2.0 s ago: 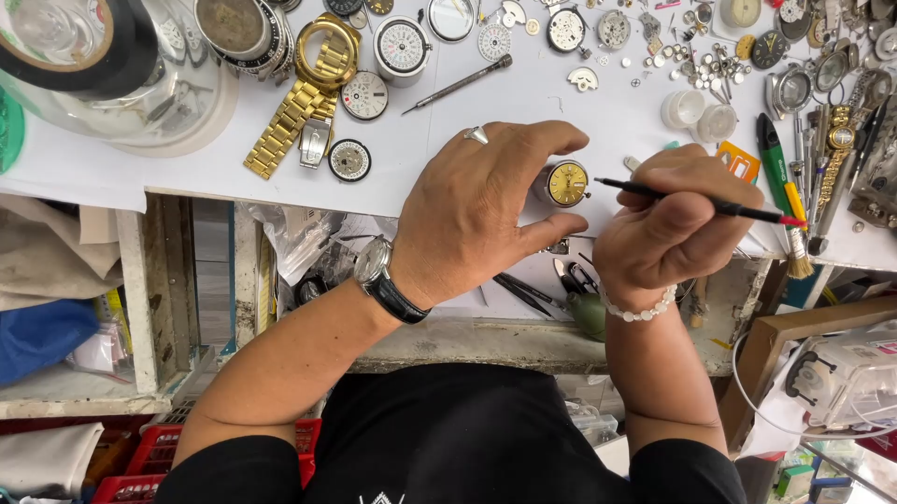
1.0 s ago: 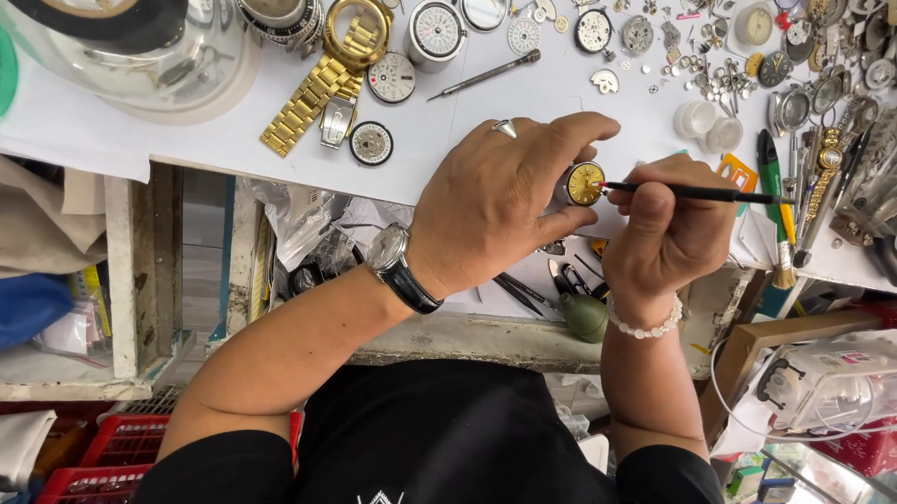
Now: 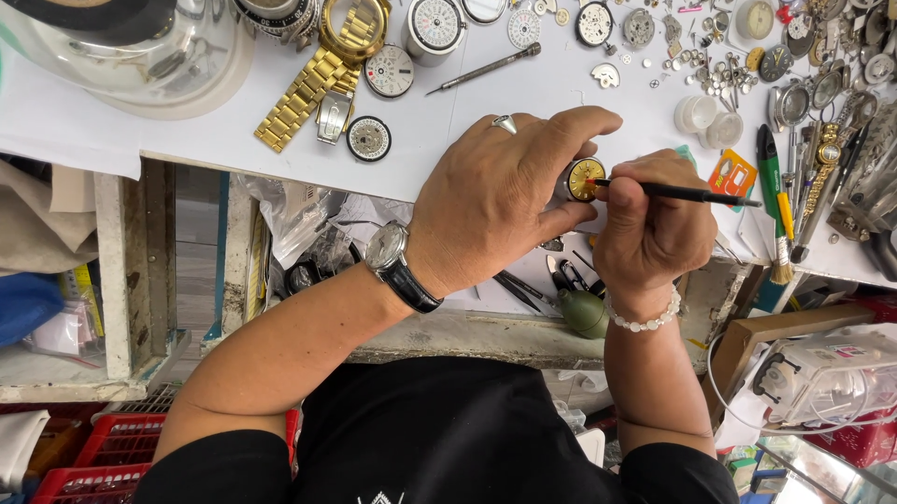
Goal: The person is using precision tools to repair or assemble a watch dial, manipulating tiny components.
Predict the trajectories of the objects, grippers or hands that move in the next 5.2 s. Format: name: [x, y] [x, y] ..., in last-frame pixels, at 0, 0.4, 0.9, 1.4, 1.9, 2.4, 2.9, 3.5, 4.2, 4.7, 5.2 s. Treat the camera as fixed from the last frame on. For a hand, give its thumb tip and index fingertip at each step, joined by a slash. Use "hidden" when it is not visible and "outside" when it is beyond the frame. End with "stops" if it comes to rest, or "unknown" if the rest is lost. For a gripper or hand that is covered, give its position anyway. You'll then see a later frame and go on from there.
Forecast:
black hand-setting tool with red tip: [678, 192] [678, 191] [778, 203] [782, 190] [829, 233] [685, 190] [675, 178] [671, 187] [858, 264] [699, 197] [683, 183]
left hand: [603, 211]/[603, 129] [599, 213]/[602, 129] [584, 207]/[615, 121] [574, 202]/[630, 109] [582, 238]/[645, 90] [579, 189]/[628, 89] [577, 190]/[626, 91] [574, 190]/[631, 94] [600, 216]/[635, 85] [614, 227]/[617, 62] [603, 202]/[614, 66]
right hand: [628, 185]/[625, 179] [626, 181]/[622, 179] [753, 200]/[719, 187] [753, 179]/[749, 193] [798, 226]/[813, 208] [653, 193]/[649, 170] [642, 182]/[638, 167] [636, 187]/[635, 166] [861, 269]/[841, 251] [661, 191]/[695, 193] [645, 182]/[674, 179]

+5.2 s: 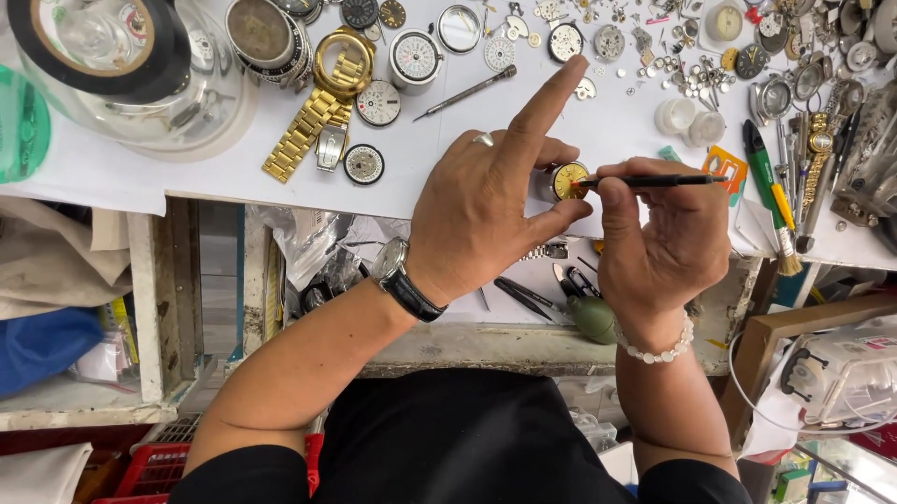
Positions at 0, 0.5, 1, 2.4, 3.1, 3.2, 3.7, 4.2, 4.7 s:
black hand-setting tool with red tip: [653, 181] [646, 180] [827, 173] [739, 191] stops
steel tweezers: [680, 202] [680, 202] [680, 202] [640, 268] [646, 268] [645, 266] [645, 265] [656, 274] [622, 277]
left hand: [585, 205]/[569, 80] [584, 200]/[573, 81] [585, 206]/[587, 82] [585, 196]/[621, 68] [582, 195]/[616, 66] [580, 195]/[615, 66] [581, 195]/[616, 69] [582, 215]/[615, 71] [579, 216]/[589, 84]
right hand: [615, 182]/[643, 177] [607, 173]/[627, 177] [830, 162]/[856, 138] [607, 237]/[629, 230] [609, 234]/[630, 226] [608, 233]/[629, 226] [609, 232]/[629, 223] [626, 257]/[644, 232] [598, 253]/[612, 235]

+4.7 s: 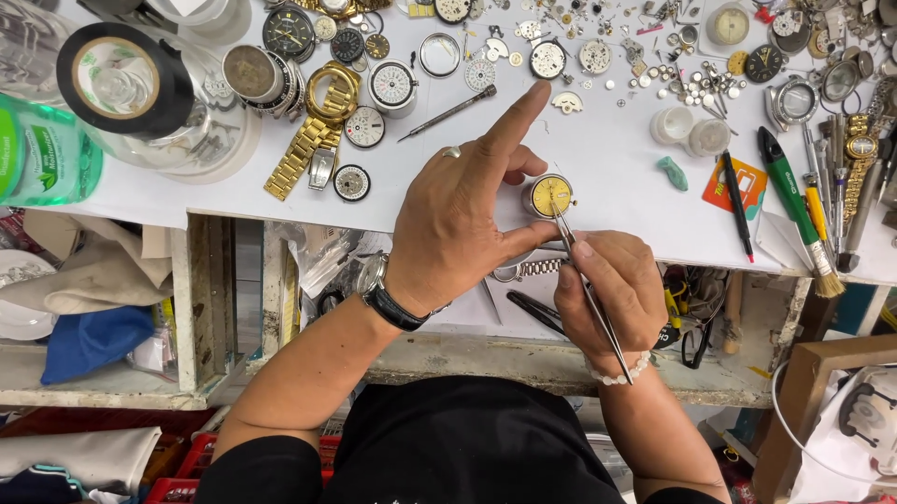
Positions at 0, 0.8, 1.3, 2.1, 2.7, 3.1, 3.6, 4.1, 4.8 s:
steel tweezers: [593, 294] [588, 288] [650, 268] [619, 229] [620, 227] [621, 230] [622, 230] [700, 242] [689, 232]
left hand: [559, 231]/[534, 103] [556, 229]/[535, 104] [569, 231]/[540, 103] [559, 219]/[538, 98] [559, 219]/[540, 100] [559, 222]/[542, 98] [560, 222]/[542, 99] [629, 465]/[664, 436] [576, 254]/[553, 162]
right hand: [569, 269]/[580, 251] [569, 261]/[576, 249] [624, 260]/[626, 228] [582, 201]/[585, 194] [584, 202]/[584, 195] [587, 200]/[585, 195] [586, 202]/[586, 195] [672, 223]/[721, 195] [649, 219]/[664, 196]

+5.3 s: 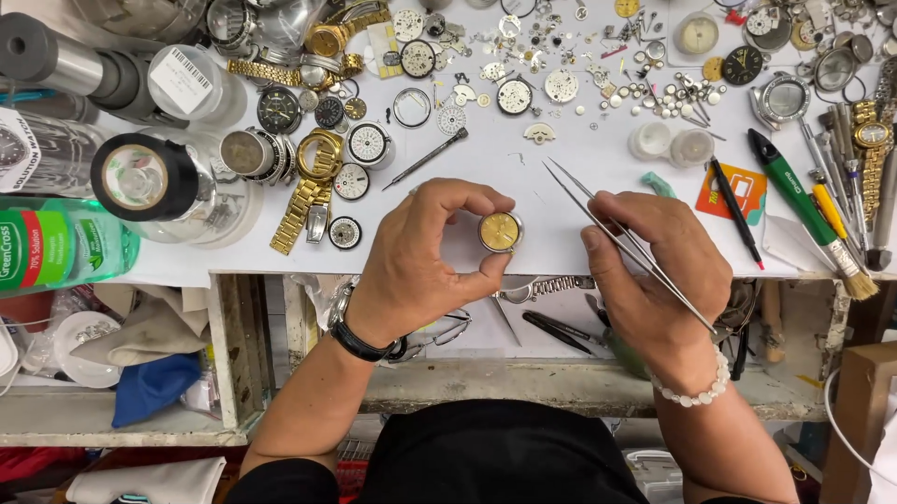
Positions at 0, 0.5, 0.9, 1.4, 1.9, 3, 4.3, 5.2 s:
gold watch dial on movement holder: [499, 231] [514, 216] [513, 217] [497, 225] [488, 225] [507, 226] stops
steel tweezers: [631, 246] [704, 300] [683, 265] [548, 151] [482, 121] [590, 293] [576, 302] [571, 301]
tiny gold watch hand: hidden hidden hidden hidden hidden [559, 212] [517, 224] [512, 224]
left hand: [502, 252]/[483, 207] [509, 237]/[515, 188] [513, 253]/[507, 174] [509, 244]/[476, 216] [488, 237]/[461, 221] [511, 248]/[487, 204] [497, 241]/[481, 200] [494, 242]/[481, 201]
right hand: [595, 225]/[602, 203] [686, 276]/[706, 264] [657, 246]/[674, 230] [503, 144]/[505, 127] [451, 123]/[448, 104] [580, 289]/[576, 286] [565, 300]/[563, 299] [563, 301]/[557, 296]

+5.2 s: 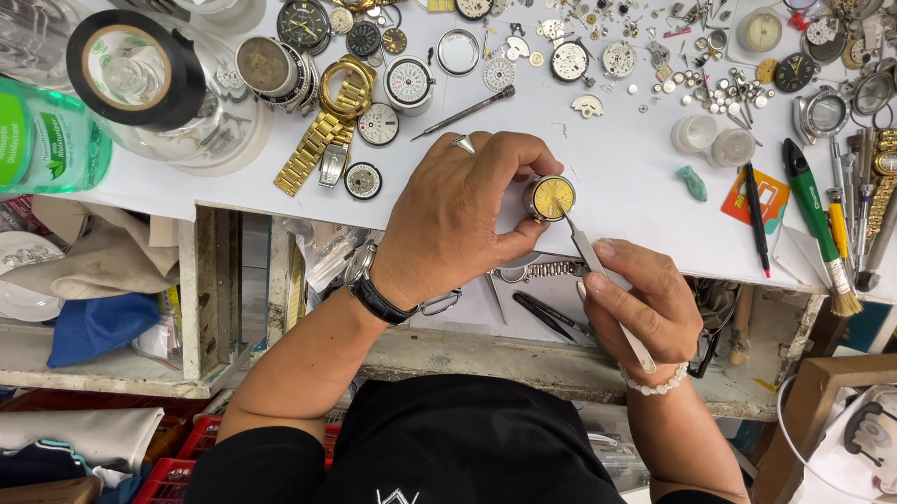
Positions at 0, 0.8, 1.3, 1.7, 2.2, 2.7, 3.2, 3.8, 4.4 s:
steel tweezers: [605, 286] [654, 297] [657, 309] [622, 300] [601, 305] stops
tiny gold watch hand: [555, 199] [601, 192] stops
left hand: [536, 215]/[542, 168] [551, 231]/[559, 156] [585, 231]/[557, 154] [564, 238]/[557, 125] [560, 236]/[548, 105] [561, 241]/[553, 110] [560, 236]/[556, 113] stops
right hand: [594, 286]/[595, 280] [632, 284]/[648, 270] [634, 302]/[659, 287] [601, 292]/[622, 270] [579, 288]/[594, 270] [578, 284]/[590, 270] [576, 281]/[588, 269] [581, 274]/[588, 268] [582, 273]/[587, 266]

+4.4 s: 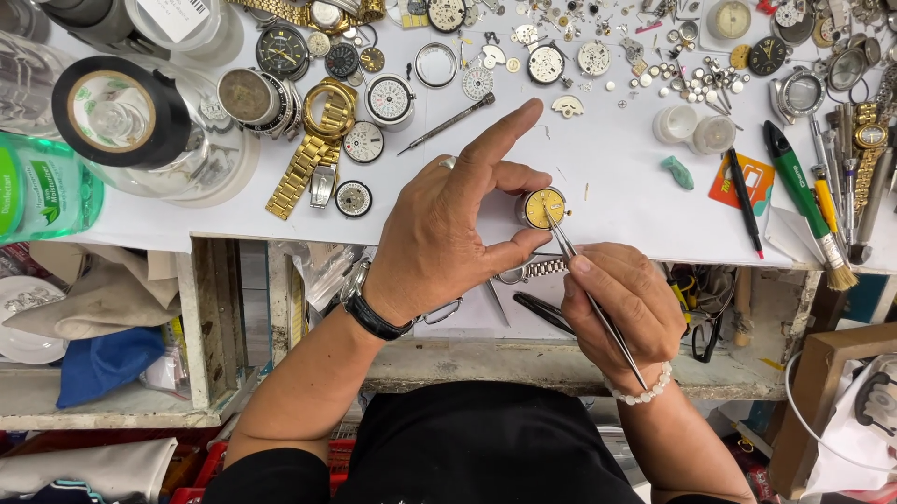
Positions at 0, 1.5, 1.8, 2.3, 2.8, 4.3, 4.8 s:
steel tweezers: [596, 300] [659, 290] [638, 303] [617, 289] [616, 291] [652, 301] [612, 307]
tiny gold watch hand: [586, 190] [597, 193] [598, 206] hidden hidden hidden hidden
left hand: [544, 235]/[530, 116] [552, 234]/[554, 94] [530, 216]/[554, 104] [521, 215]/[553, 105] [540, 222]/[554, 103] [552, 228]/[552, 112] [569, 245]/[551, 129]
right hand: [574, 271]/[578, 265] [627, 258]/[641, 245] [617, 286]/[628, 280] [595, 268]/[594, 264] [592, 268]/[592, 264] [627, 282]/[646, 269] [581, 278]/[603, 266]

